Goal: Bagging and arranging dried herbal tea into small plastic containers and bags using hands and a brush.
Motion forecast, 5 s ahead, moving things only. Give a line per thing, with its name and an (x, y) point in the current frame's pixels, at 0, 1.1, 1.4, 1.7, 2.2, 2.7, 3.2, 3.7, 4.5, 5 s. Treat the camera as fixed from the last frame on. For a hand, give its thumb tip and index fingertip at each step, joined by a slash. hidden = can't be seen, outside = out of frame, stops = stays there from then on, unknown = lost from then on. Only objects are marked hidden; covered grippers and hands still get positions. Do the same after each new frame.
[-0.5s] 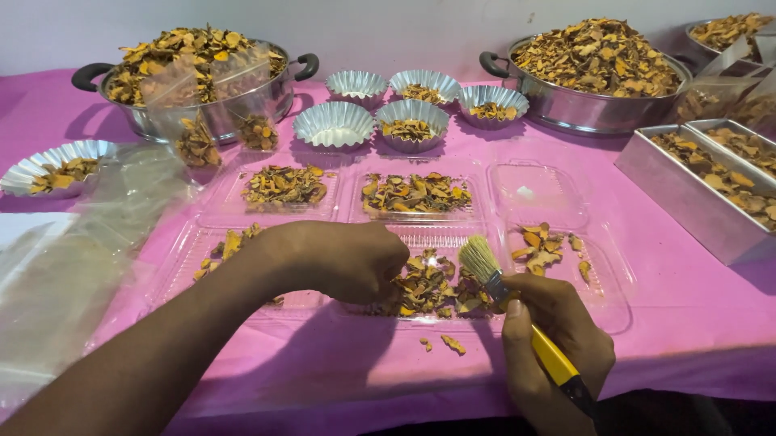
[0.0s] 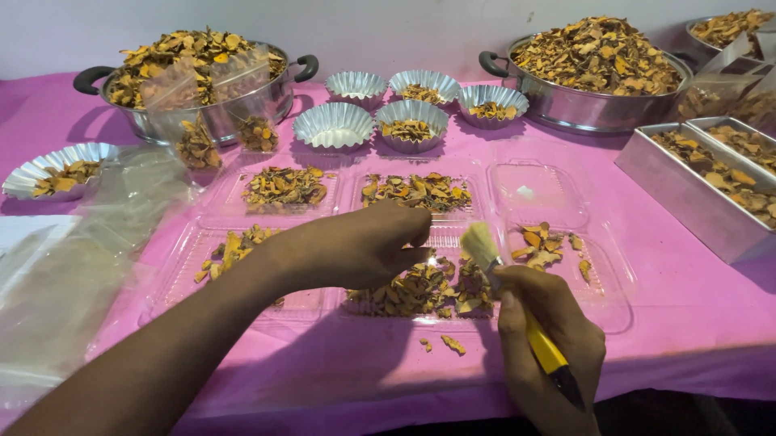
yellow-handled paintbrush: (521, 315) (540, 316) (533, 307) (580, 321) (557, 323) (551, 320) (547, 322) (534, 302) (539, 311) (561, 315)
small dried orange herb slice: hidden hidden hidden hidden hidden hidden hidden (485, 265) (494, 279) (480, 254)
left hand: (426, 256)/(401, 254) (468, 281)/(457, 288) (470, 284)/(461, 284) (465, 312)/(461, 306) (472, 309)/(467, 305) (455, 277)/(454, 255) (450, 301)/(445, 301) (480, 273)/(462, 279) (491, 265)/(498, 291) (477, 261)/(449, 269)
right hand: (509, 295)/(498, 279) (521, 287)/(517, 267) (518, 282)/(519, 262) (578, 299)/(583, 277) (553, 303)/(554, 279) (543, 302)/(546, 277) (541, 300)/(541, 278) (505, 286)/(498, 264) (500, 287)/(510, 288) (543, 303)/(568, 272)

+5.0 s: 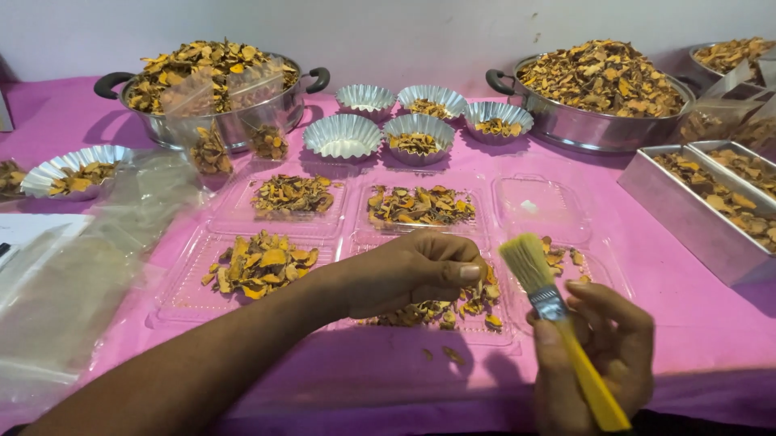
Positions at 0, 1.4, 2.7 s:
yellow-handled paintbrush: (564, 333) (534, 340) (632, 290)
left hand: (481, 276)/(454, 283) (478, 261)/(459, 270) (406, 302)/(408, 301)
right hand: (546, 320)/(572, 290) (524, 329)/(521, 302) (581, 258)/(591, 280)

